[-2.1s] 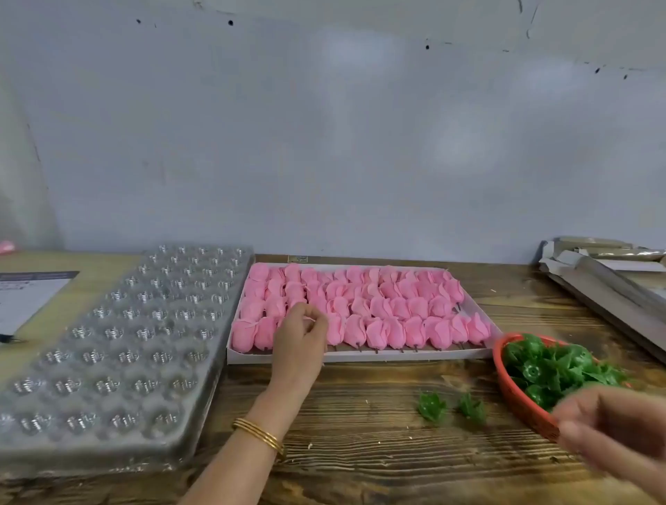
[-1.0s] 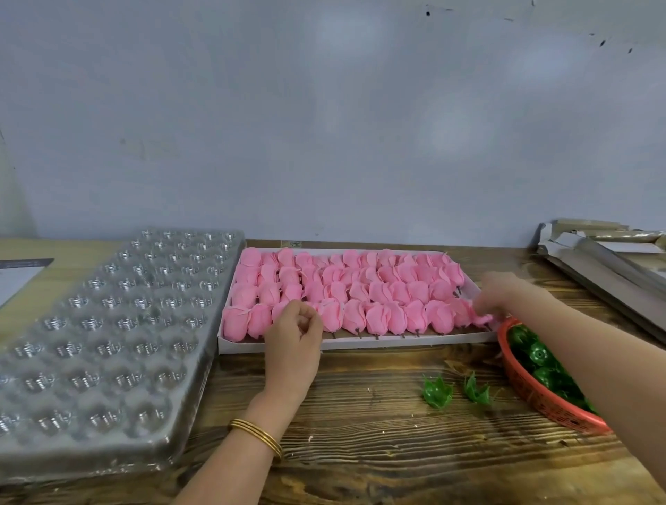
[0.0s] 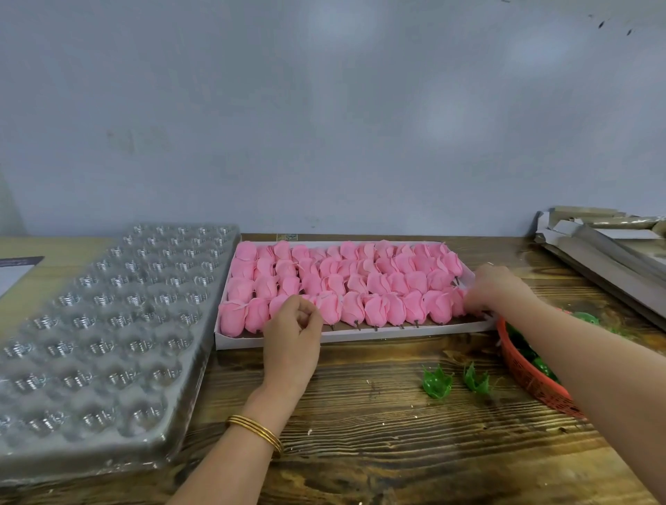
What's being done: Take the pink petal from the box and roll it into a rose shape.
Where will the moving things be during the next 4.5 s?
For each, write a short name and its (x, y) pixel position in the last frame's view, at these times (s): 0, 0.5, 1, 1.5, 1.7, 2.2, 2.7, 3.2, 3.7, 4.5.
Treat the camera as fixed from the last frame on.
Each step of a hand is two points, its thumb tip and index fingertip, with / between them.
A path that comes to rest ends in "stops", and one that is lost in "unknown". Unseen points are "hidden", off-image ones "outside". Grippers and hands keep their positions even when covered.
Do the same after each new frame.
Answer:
pink rose bud: (470, 302) (480, 290) (431, 253) (319, 303) (319, 306) (315, 314) (306, 314) (299, 303) (301, 305) (309, 312)
left hand: (316, 313)/(322, 316) (313, 311)/(319, 316) (320, 311)/(325, 315) (357, 310)/(357, 299) (359, 308)/(356, 298) (347, 310)/(343, 295) (338, 304)/(340, 303) (333, 288)/(332, 286) (345, 304)/(342, 305) (341, 300)/(342, 312)
right hand: (478, 309)/(480, 301) (495, 304)/(497, 293) (427, 270)/(448, 273) (321, 332)/(326, 325) (325, 339)/(316, 324) (310, 295)/(316, 301) (311, 300)/(310, 295) (301, 339)/(307, 302) (308, 334)/(309, 294) (331, 316)/(324, 292)

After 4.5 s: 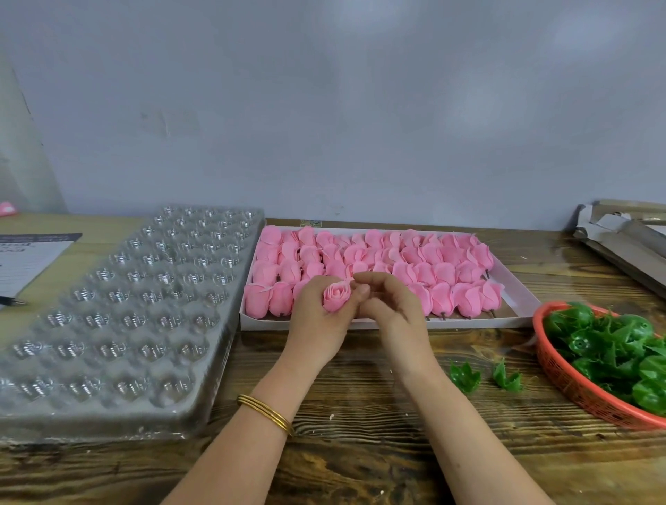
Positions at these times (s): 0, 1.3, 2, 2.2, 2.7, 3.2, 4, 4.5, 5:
pink rose bud: (336, 296) (322, 294) (326, 296) (324, 293) (327, 294) (325, 293) (328, 296) (328, 296) (336, 305)
left hand: (367, 286)/(369, 299) (353, 278)/(343, 285) (366, 283)/(368, 295) (361, 278)/(365, 298) (362, 281)/(365, 294) (352, 276)/(363, 291) (359, 275)/(368, 290) (362, 278)/(368, 292) (367, 289)/(371, 311)
right hand: (357, 302)/(350, 278) (354, 317)/(341, 290) (332, 326)/(338, 279) (333, 323)/(334, 282) (333, 323)/(341, 273) (331, 324)/(334, 287) (330, 323)/(337, 282) (350, 320)/(346, 278) (338, 299)/(344, 286)

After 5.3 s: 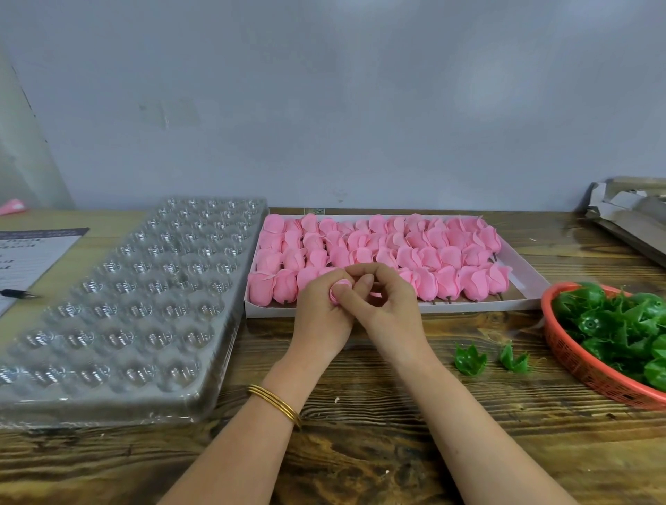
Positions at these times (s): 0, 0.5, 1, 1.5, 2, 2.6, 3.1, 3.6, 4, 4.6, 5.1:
pink rose bud: (339, 289) (337, 290) (330, 284) (322, 277) (320, 277) (325, 276) (326, 278) (336, 291) (331, 291) (326, 281) (318, 277)
left hand: (368, 275)/(368, 295) (370, 272)/(367, 294) (354, 261)/(350, 291) (351, 250)/(361, 278) (360, 260)/(354, 287) (361, 255)/(368, 278) (357, 259)/(358, 278) (365, 275)/(370, 280) (358, 271)/(367, 284) (351, 257)/(356, 280) (351, 254)/(356, 267)
right hand: (334, 287)/(342, 272) (332, 287)/(340, 274) (344, 272)/(339, 276) (324, 312)/(337, 285) (329, 299)/(319, 273) (327, 307)/(329, 283) (355, 290)/(347, 273) (339, 285)/(340, 275) (326, 286)/(326, 268) (350, 263)/(330, 261) (321, 308)/(327, 279)

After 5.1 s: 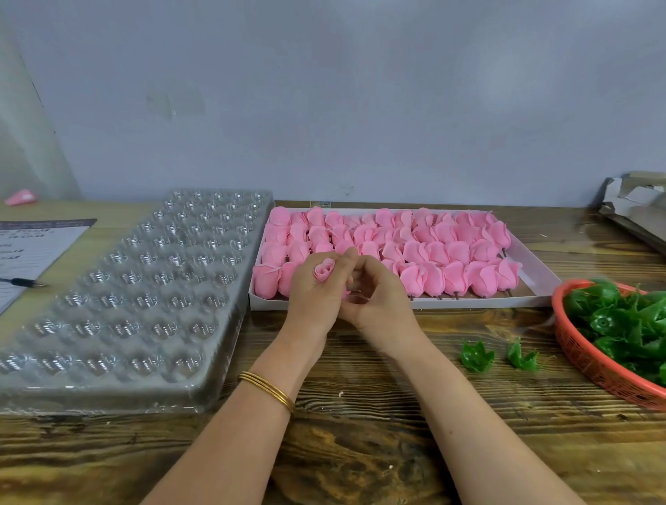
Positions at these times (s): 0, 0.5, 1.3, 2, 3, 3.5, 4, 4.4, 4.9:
pink rose bud: (324, 270) (323, 271) (322, 268) (323, 268) (321, 269) (334, 279) (338, 277) (323, 273) (317, 269)
left hand: (357, 247)/(362, 260) (356, 249)/(351, 284) (354, 249)/(356, 272) (355, 248)/(355, 276) (350, 246)/(351, 263) (360, 260)/(366, 285) (359, 262)/(364, 284) (342, 251)/(342, 282) (338, 237)/(338, 271)
right hand: (326, 301)/(333, 272) (328, 300)/(322, 283) (325, 293)/(319, 264) (327, 295)/(320, 268) (339, 289)/(337, 258) (331, 276)/(336, 259) (330, 279)/(334, 260) (345, 266)/(330, 267) (319, 305)/(335, 269)

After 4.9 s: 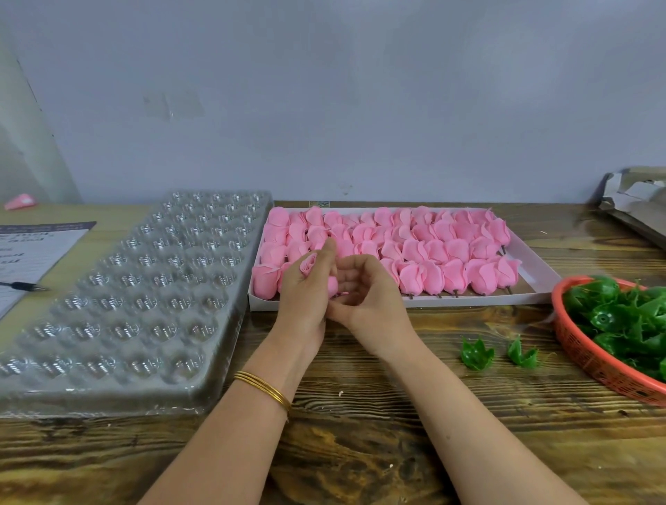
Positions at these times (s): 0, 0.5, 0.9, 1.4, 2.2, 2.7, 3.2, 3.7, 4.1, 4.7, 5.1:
pink rose bud: (315, 269) (317, 264) (318, 264) (320, 266) (332, 281) (333, 282) (333, 279) (327, 271) (330, 272) (324, 270) (322, 273)
left hand: (336, 237)/(336, 270) (358, 252)/(357, 268) (357, 250)/(358, 272) (354, 252)/(356, 265) (362, 266)/(359, 284) (362, 266)/(359, 290) (353, 262)/(352, 283) (355, 254)/(354, 269) (367, 255)/(366, 274) (354, 245)/(356, 280) (361, 250)/(353, 284)
right hand: (318, 305)/(333, 269) (327, 288)/(321, 268) (321, 304)/(323, 276) (336, 296)/(326, 270) (332, 277)/(336, 266) (329, 281)/(335, 266) (340, 267)/(335, 265) (324, 304)/(334, 273) (329, 299)/(331, 266) (327, 301)/(327, 271) (329, 298)/(322, 279)

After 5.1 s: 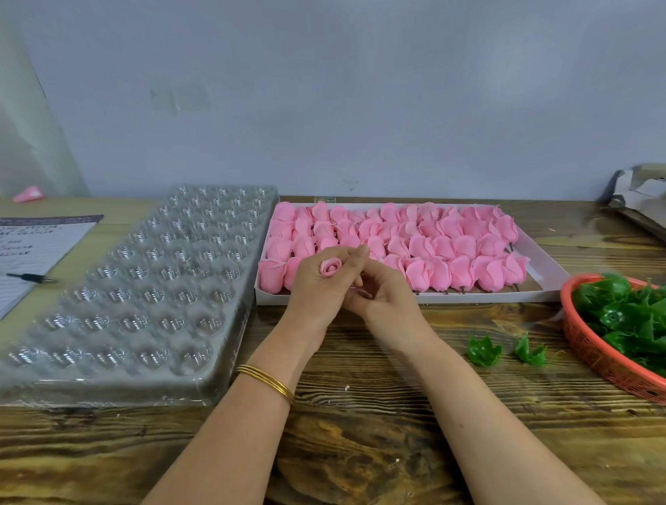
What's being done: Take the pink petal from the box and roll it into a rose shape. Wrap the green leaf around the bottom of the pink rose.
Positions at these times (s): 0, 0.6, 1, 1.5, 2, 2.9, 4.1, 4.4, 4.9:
pink rose bud: (330, 268) (330, 263) (326, 261) (332, 264) (336, 268) (341, 272) (323, 264) (325, 264) (311, 262)
green plastic leaf base: (483, 352) (483, 352) (483, 352) (483, 352) (483, 352) (483, 352) (474, 335) (454, 297) (366, 280)
left hand: (369, 245)/(360, 279) (361, 240)/(361, 276) (356, 234)/(361, 273) (369, 249)/(371, 263) (363, 247)/(358, 275) (362, 253)/(359, 285) (345, 237)/(335, 277) (348, 236)/(338, 278) (319, 228)/(343, 264)
right hand: (336, 293)/(329, 273) (333, 292)/(335, 267) (335, 289)/(327, 261) (337, 289)/(332, 258) (359, 258)/(357, 248) (351, 259)/(355, 260) (479, 354)/(464, 326) (449, 320)/(441, 294) (358, 299)/(350, 266)

